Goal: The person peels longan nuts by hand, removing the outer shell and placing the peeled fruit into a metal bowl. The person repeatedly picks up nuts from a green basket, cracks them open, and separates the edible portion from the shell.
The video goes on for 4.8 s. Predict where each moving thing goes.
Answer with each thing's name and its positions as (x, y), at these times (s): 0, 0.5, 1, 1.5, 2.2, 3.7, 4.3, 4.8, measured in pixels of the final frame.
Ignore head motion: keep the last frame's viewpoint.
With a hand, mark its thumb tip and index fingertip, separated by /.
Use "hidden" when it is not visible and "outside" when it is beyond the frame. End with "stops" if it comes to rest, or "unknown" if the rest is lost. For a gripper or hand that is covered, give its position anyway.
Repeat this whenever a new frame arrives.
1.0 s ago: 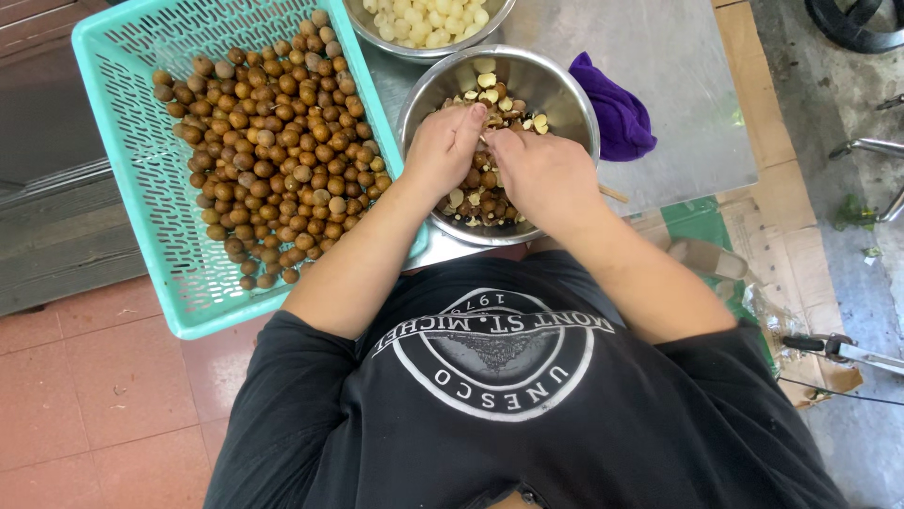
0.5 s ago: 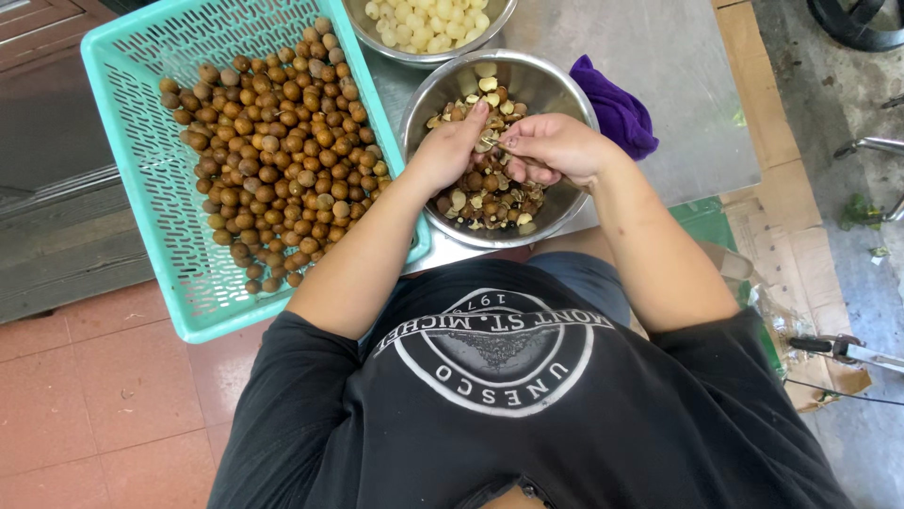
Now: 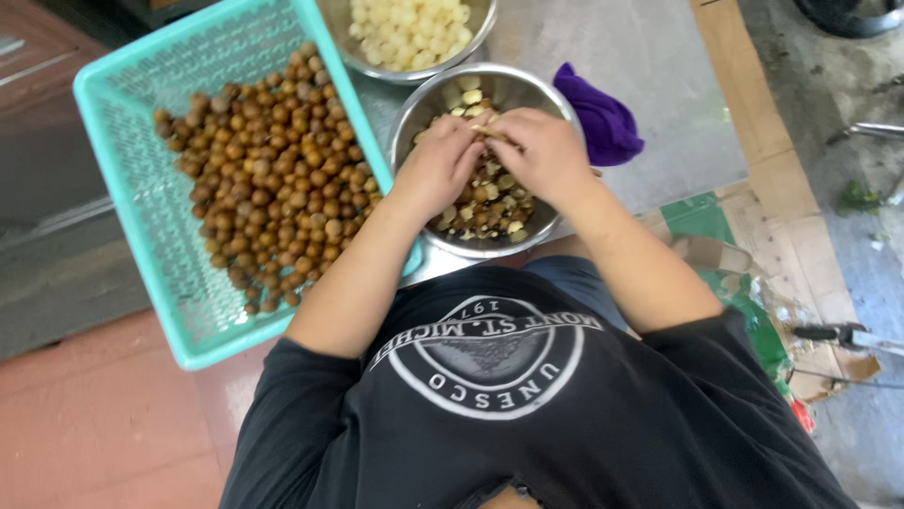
thin wooden-handled pitting tool: (494, 134) (503, 106) (588, 195) (584, 187) hidden (491, 117) (460, 158) (576, 158)
longan fruit: hidden hidden hidden hidden hidden hidden (295, 180) (416, 134)
left hand: (475, 151)/(484, 118) (475, 137)/(485, 119) (458, 137)/(455, 110) (449, 136)/(453, 125) (465, 151)/(470, 141) unknown
right hand: (489, 145)/(485, 130) (501, 126)/(506, 117) (500, 159)/(489, 113) (499, 161)/(480, 118) (504, 140)/(492, 97) (497, 136)/(484, 99) (468, 167)/(452, 154) (458, 149)/(421, 117)

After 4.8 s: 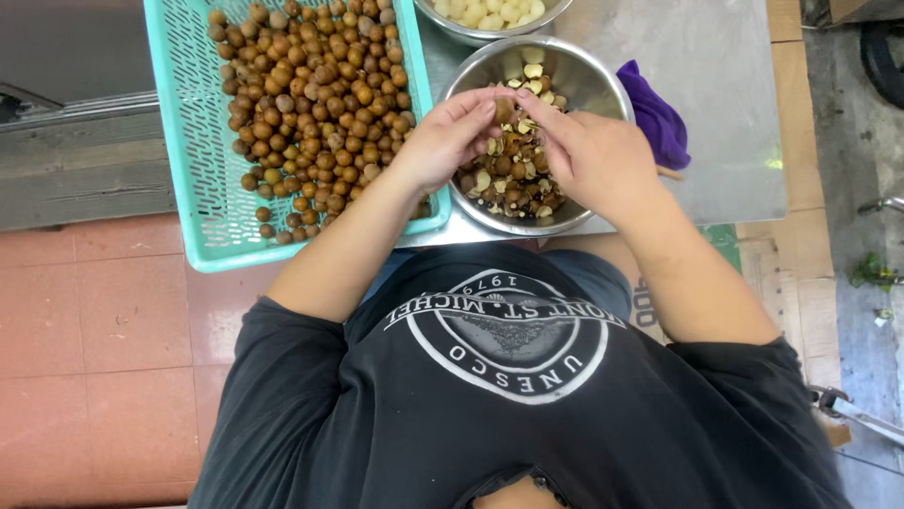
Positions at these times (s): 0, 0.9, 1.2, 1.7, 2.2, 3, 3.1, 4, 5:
thin wooden-handled pitting tool: (667, 173) hidden hidden hidden (556, 133) (537, 123) (538, 125) (538, 137) (544, 152)
longan fruit: (504, 109) (516, 150) (523, 134) (520, 106) (512, 108) (517, 111) (520, 114) (520, 129) (522, 136)
left hand: (493, 105)/(514, 92) (516, 134)/(530, 151) (511, 129)/(536, 120) (513, 128)/(518, 93) (500, 116)/(517, 86) (508, 125)/(516, 93) (510, 127)/(517, 94) (512, 125)/(516, 115) (514, 107)/(513, 153)
right hand: (545, 134)/(520, 91) (576, 98)/(557, 72) (571, 117)/(558, 82) (546, 133)/(537, 97) (553, 141)/(562, 112) (546, 135)/(541, 124) (542, 131)/(538, 121) (537, 143)/(542, 138) (544, 143)/(532, 160)

